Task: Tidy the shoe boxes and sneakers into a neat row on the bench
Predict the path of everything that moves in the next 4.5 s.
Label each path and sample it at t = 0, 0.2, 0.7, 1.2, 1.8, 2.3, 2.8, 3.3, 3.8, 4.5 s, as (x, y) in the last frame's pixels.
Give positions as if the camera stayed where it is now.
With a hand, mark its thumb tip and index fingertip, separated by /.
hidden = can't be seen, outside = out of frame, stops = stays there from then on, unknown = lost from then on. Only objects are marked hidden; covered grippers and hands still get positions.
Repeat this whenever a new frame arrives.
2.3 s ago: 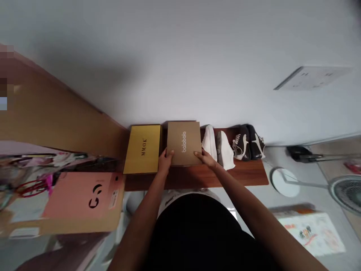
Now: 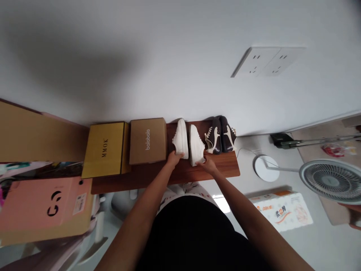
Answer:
white sneaker: (196, 145) (196, 145) (197, 144) (195, 142) (196, 137) stops
left hand: (184, 155)/(179, 152) (184, 155)/(180, 154) (187, 152)/(184, 151) (186, 154)/(184, 151) (187, 155)/(186, 152) (187, 153)/(186, 151) (189, 153)/(188, 151) (189, 153)/(188, 151) (189, 152)/(186, 148) (217, 154)/(214, 150)
right hand: (196, 164)/(200, 159) (196, 164)/(199, 161) (197, 160)/(198, 158) (192, 160)/(197, 157) (193, 158)/(194, 156) (193, 156)/(194, 154) (193, 155)/(194, 154) (193, 156)/(193, 154) (195, 156)/(196, 151) (225, 148)/(228, 149)

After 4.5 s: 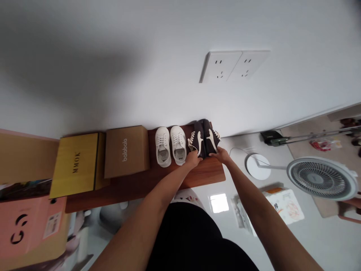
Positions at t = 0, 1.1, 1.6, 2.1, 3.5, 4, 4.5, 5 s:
yellow MMOK shoe box: (76, 164) (76, 164) (76, 164) (76, 164) (63, 166) (79, 164) stops
right hand: (210, 153)/(213, 153) (208, 154)/(210, 153) (207, 153)/(209, 152) (210, 153)/(209, 151) (121, 181)/(140, 175) (126, 186)/(124, 184) (131, 191)/(130, 187) (175, 155)/(176, 156)

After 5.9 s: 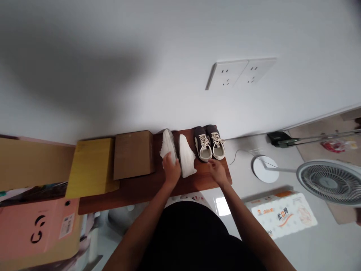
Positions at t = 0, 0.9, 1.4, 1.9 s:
black sneaker with cream laces: (202, 144) (201, 144) (206, 150) (202, 154)
left hand: (178, 160)/(175, 152) (201, 157)/(205, 158) (207, 159)/(207, 161) (187, 174)/(189, 171)
right hand: (208, 163)/(207, 161) (210, 150)/(211, 152) (225, 148)/(222, 148) (228, 156)/(233, 154)

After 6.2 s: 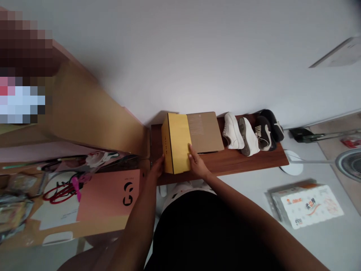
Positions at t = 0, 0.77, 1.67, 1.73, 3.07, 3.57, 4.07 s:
yellow MMOK shoe box: (177, 143) (165, 140) stops
left hand: (165, 154)/(169, 156) (154, 155)/(150, 150) (159, 153)/(153, 149) (159, 153)/(153, 149) (199, 141)/(192, 139) (207, 145)/(195, 137) (222, 150)/(205, 140)
right hand: (188, 154)/(187, 145) (181, 150)/(181, 145) (182, 153)/(186, 142) (182, 153)/(186, 142) (217, 138)/(218, 136) (215, 140)/(212, 136) (217, 137)/(211, 133)

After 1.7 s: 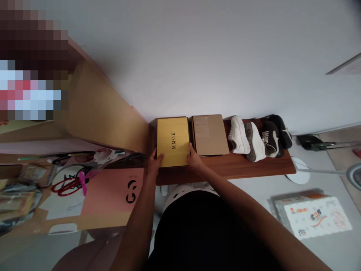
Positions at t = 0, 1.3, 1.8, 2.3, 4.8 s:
left hand: (163, 153)/(157, 148) (204, 143)/(197, 141) (212, 149)/(201, 139) (227, 154)/(210, 143) (201, 141)/(193, 140)
right hand: (186, 155)/(190, 143) (222, 141)/(223, 139) (220, 143)/(217, 139) (222, 140)/(216, 136) (223, 139)/(221, 138)

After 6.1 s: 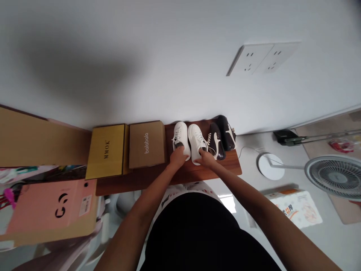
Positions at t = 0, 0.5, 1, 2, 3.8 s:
white sneaker: (197, 143) (195, 137) stops
black sneaker with cream laces: (215, 142) (215, 142) (215, 142) (215, 140) (214, 132)
left hand: (187, 157)/(185, 153) (187, 152)/(188, 151) (186, 152)/(187, 152) (217, 160)/(215, 159) (218, 147)/(218, 146)
right hand: (195, 163)/(198, 156) (193, 152)/(192, 151) (192, 150)/(190, 150) (225, 150)/(229, 146) (224, 147)/(223, 145)

